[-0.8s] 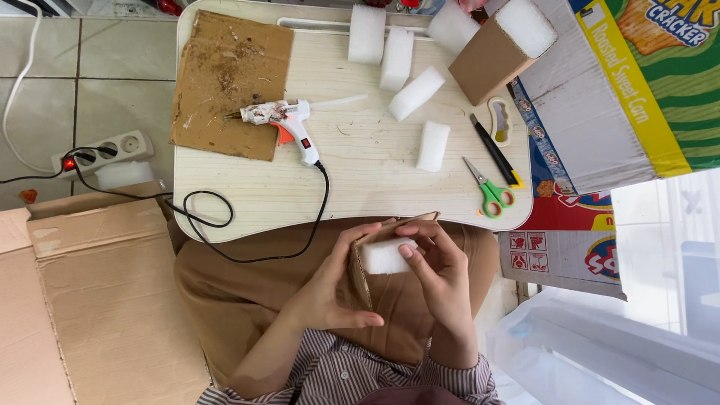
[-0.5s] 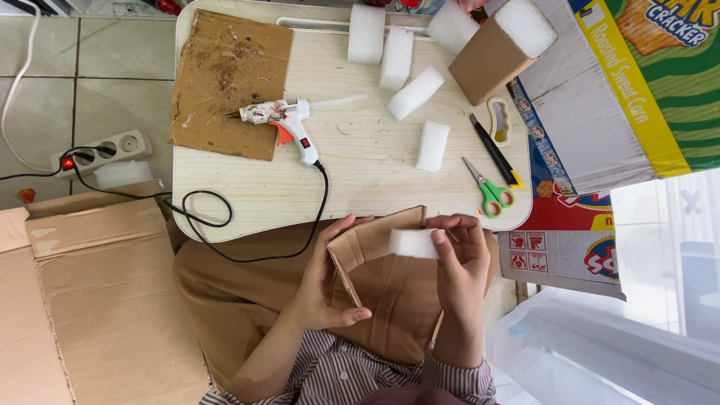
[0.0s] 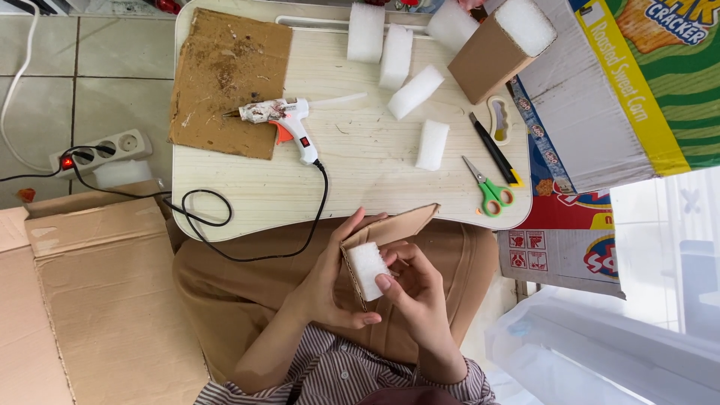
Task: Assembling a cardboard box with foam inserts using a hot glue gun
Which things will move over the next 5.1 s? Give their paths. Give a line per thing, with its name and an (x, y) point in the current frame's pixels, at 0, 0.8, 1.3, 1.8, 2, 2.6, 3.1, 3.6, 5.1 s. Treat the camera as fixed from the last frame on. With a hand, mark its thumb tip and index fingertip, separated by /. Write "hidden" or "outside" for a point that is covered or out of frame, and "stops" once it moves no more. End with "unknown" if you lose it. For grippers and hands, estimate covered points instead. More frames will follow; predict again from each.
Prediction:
folded brown cardboard strip: (369, 233) (367, 261) (372, 281) (371, 275) (368, 269) (357, 258) (360, 241) (355, 263) (374, 269)
white foam block: (369, 270) (362, 298) (362, 309) (360, 304) (347, 291) (340, 269) (351, 254) (363, 248) (359, 239)
left hand: (380, 320)/(360, 208) (378, 335)/(368, 220) (387, 344)/(397, 258) (380, 334)/(392, 256) (366, 315)/(379, 245) (367, 284)/(367, 219) (385, 279)/(364, 235) (385, 272)/(372, 222) (353, 251)/(365, 225)
right hand: (380, 276)/(388, 270) (377, 320)/(375, 308) (376, 326)/(371, 316) (371, 324)/(370, 298) (376, 320)/(362, 286) (399, 298)/(382, 290) (362, 294)/(388, 261) (380, 272)/(399, 239) (361, 279)/(393, 221)

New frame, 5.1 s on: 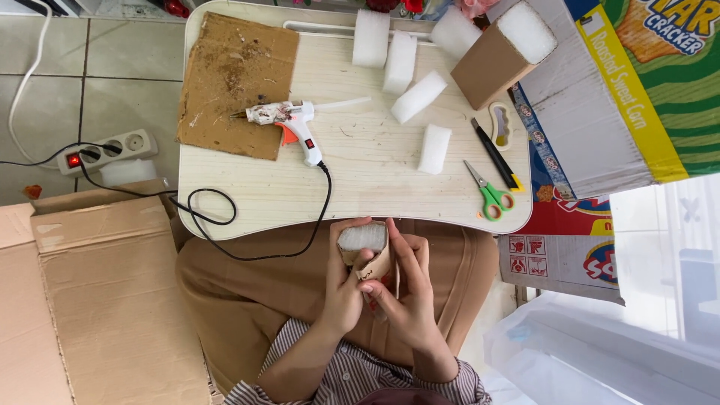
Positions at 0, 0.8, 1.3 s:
white foam block: (362, 239) (379, 256) (385, 250)
left hand: (357, 249)/(368, 224) (397, 282)/(380, 220) (395, 275)/(386, 221)
right hand: (363, 277)/(396, 222) (372, 268)/(393, 240) (364, 244)/(404, 246)

